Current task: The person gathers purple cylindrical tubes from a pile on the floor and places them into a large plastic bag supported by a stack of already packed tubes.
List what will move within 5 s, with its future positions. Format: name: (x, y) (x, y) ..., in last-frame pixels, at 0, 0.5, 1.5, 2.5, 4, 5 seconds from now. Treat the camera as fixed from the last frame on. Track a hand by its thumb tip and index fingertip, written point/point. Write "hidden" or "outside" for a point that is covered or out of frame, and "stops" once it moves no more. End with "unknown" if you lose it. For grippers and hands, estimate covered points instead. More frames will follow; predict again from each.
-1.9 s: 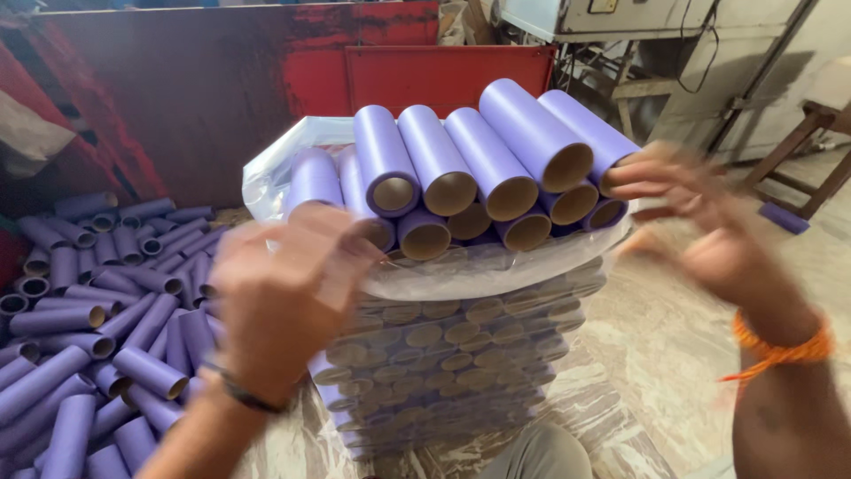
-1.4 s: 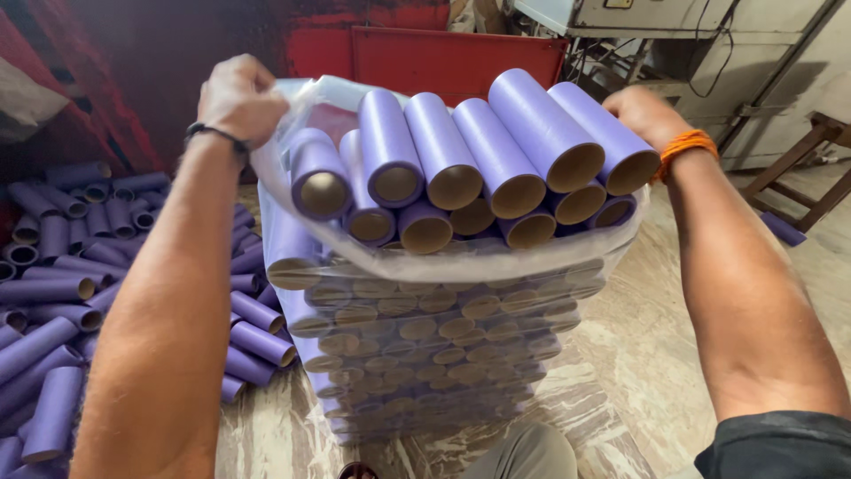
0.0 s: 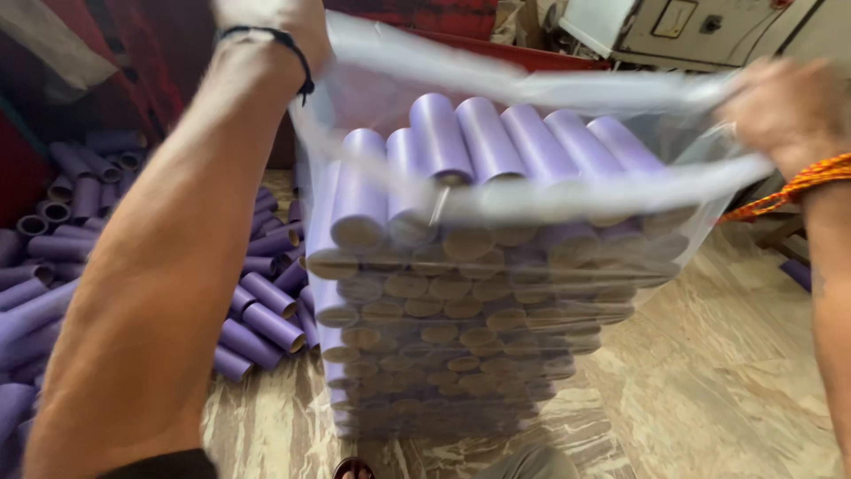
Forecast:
large clear plastic bag: (485, 246) (497, 275) stops
bunch of purple tubes: hidden hidden outside (238, 391) (202, 385) (194, 466)
right hand: (727, 106)/(725, 99) (425, 326)/(415, 307) outside (256, 395)/(249, 402) (213, 413)/(216, 406) (220, 470)/(198, 473)

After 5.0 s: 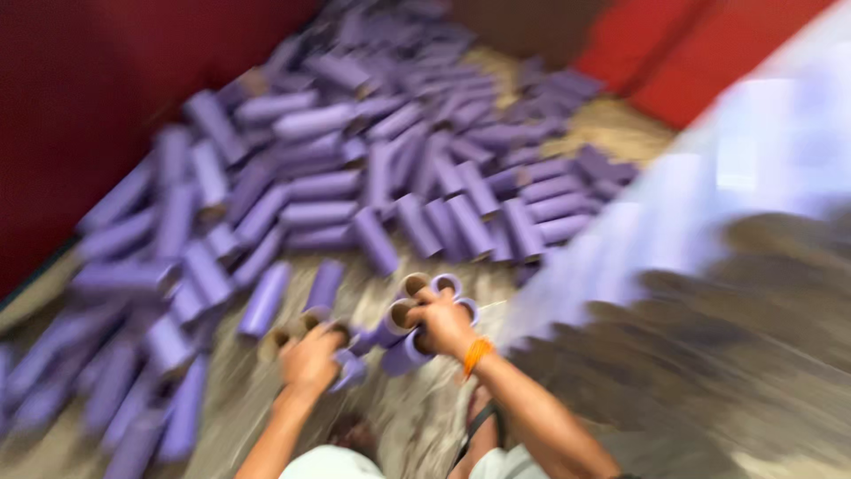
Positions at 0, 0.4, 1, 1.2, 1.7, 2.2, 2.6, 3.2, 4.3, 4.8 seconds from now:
large clear plastic bag: (718, 266) (718, 266) (718, 266) (718, 266) (718, 266) (718, 266) (792, 355) outside outside outside
bunch of purple tubes: (319, 349) (629, 212) outside outside outside outside outside outside outside outside
bunch of purple tubes: (419, 323) outside outside outside outside hidden hidden hidden hidden hidden
left hand: (328, 354)/(337, 343) (590, 269)/(620, 247) outside outside outside outside (831, 59)/(812, 112) outside outside outside
right hand: (428, 336)/(412, 328) outside outside outside outside unknown

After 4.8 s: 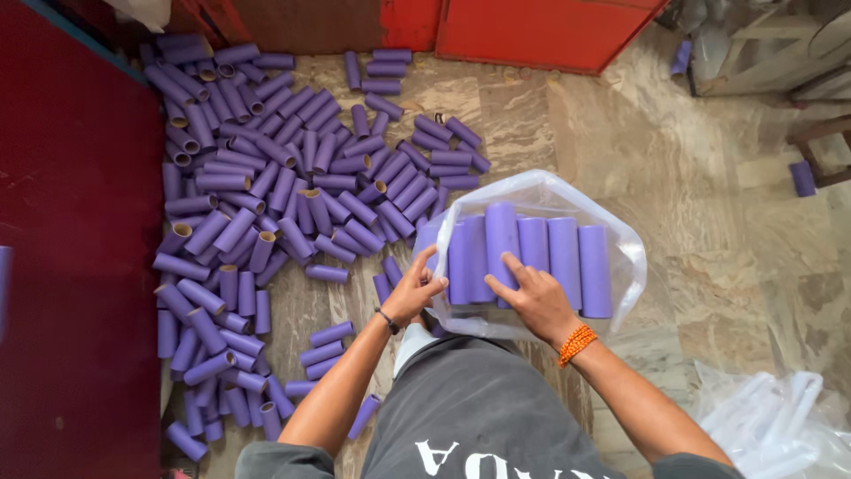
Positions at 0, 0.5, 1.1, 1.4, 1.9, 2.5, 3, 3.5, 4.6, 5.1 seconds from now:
large clear plastic bag: (532, 259) (521, 255) (467, 260) (473, 266) (481, 257) (498, 247) (419, 257) stops
bunch of purple tubes: (481, 258) (502, 245) (502, 245) (502, 245) (502, 245) (502, 245) (502, 245) (502, 245) hidden hidden
bunch of purple tubes: (565, 266) (565, 266) (584, 252) (574, 256) (598, 243) (598, 243) (598, 243) (598, 243) hidden hidden
left hand: (442, 284)/(437, 253) (465, 276)/(456, 239) (624, 303)/(638, 287) (637, 286)/(644, 265) (585, 279)/(610, 256) (614, 262)/(619, 237) (410, 343)/(400, 342) outside (338, 279)/(333, 273) (350, 248)/(353, 254)
right hand: (511, 299)/(488, 276) (566, 273)/(573, 255) (648, 267)/(646, 266) (659, 274)/(660, 266) (682, 261)/(674, 258) (697, 247)/(686, 250) (548, 317)/(542, 303) (428, 374)/(420, 363) (388, 250)/(382, 232) (387, 243)/(386, 241)

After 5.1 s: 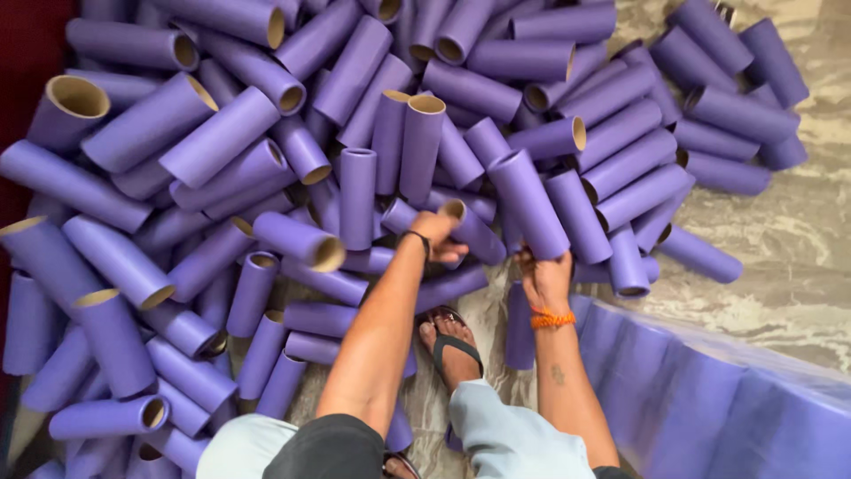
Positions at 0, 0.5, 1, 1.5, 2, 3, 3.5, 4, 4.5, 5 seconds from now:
bunch of purple tubes: (468, 232) (360, 212) (396, 299) (412, 281) (368, 221) (336, 280) (229, 207) outside hidden hidden
bunch of purple tubes: (529, 205) (521, 220) (431, 178) (472, 149) (468, 200) (446, 147) (473, 214) outside hidden hidden
left hand: (456, 217)/(455, 226) (354, 252)/(351, 243) (355, 287)/(355, 246) (378, 297)/(375, 275) (332, 262)/(333, 251) (285, 309)/(286, 293) (201, 257)/(203, 238) outside unknown
right hand: (536, 237)/(534, 232) (542, 248)/(538, 227) (443, 157)/(431, 115) (514, 171)/(502, 157) (498, 217)/(489, 205) (439, 196)/(458, 165) (517, 229)/(519, 201) outside unknown

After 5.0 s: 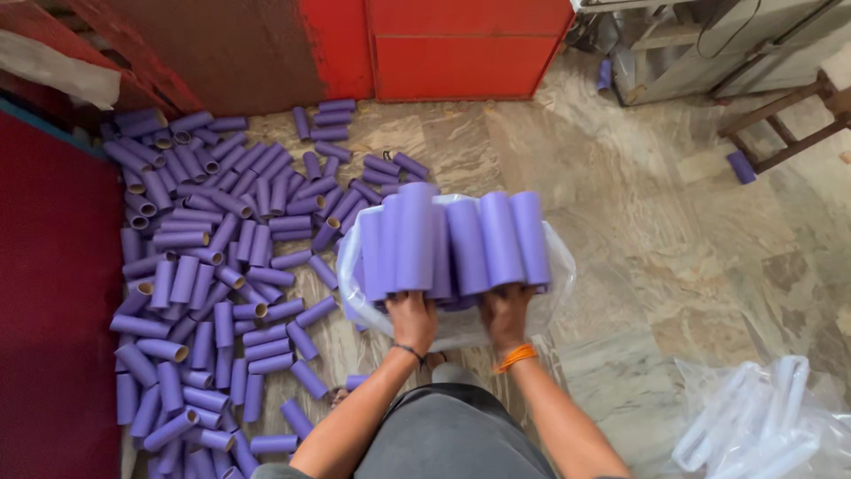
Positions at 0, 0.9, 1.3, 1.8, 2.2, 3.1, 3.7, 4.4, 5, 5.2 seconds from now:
large clear plastic bag: (459, 273) (447, 277) (451, 269) (466, 272) (456, 265) (474, 259) (476, 262) (344, 321) stops
left hand: (426, 295)/(417, 275) (356, 219)/(351, 218) (349, 264)/(349, 254) (415, 282)/(443, 251) (573, 292)/(592, 274) (361, 247)/(359, 247) (331, 259)/(330, 251) (128, 372)/(131, 370) (303, 459)/(297, 459) (328, 430)/(313, 416)
right hand: (488, 293)/(484, 282) (543, 219)/(547, 223) (574, 240)/(564, 241) (602, 242)/(606, 239) (601, 237)/(590, 230) (527, 291)/(508, 236) (348, 293)/(324, 283) (386, 283)/(384, 281) (344, 369)/(345, 353) (344, 352)/(349, 325)

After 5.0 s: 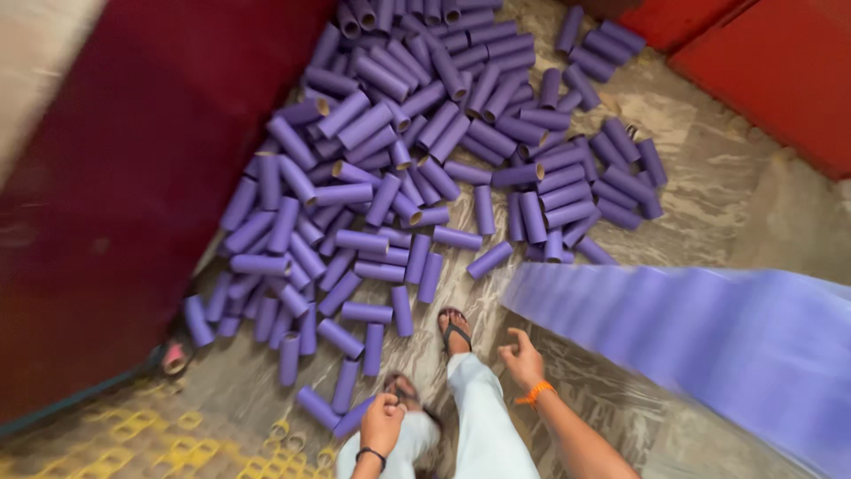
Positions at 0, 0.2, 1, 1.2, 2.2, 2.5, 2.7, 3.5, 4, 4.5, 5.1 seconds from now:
bunch of purple tubes: hidden hidden (431, 298) (424, 302) (364, 293) (388, 301) (362, 311) (390, 271) (401, 268) (433, 271) (424, 402)
bunch of purple tubes: hidden hidden (467, 249) (486, 262) (431, 208) (431, 229) (447, 241) (455, 240) (463, 217) (487, 251) (582, 473)
left hand: (404, 398)/(397, 392) (416, 360)/(409, 334) (418, 317)/(417, 310) (410, 316)/(412, 309) (349, 299)/(352, 291) (372, 304)/(375, 299) (339, 311)/(340, 302) (371, 284)/(372, 272) (391, 287)/(393, 275) (441, 278)/(444, 278) (471, 379)/(484, 357)
right hand: (500, 343)/(509, 324) (476, 296)/(499, 273) (477, 265)/(478, 253) (502, 271)/(496, 265) (458, 221)/(452, 216) (458, 223)/(452, 219) (467, 235)/(460, 230) (454, 261)/(463, 251) (463, 247)/(470, 236) (480, 263)/(476, 249) outside/(618, 452)

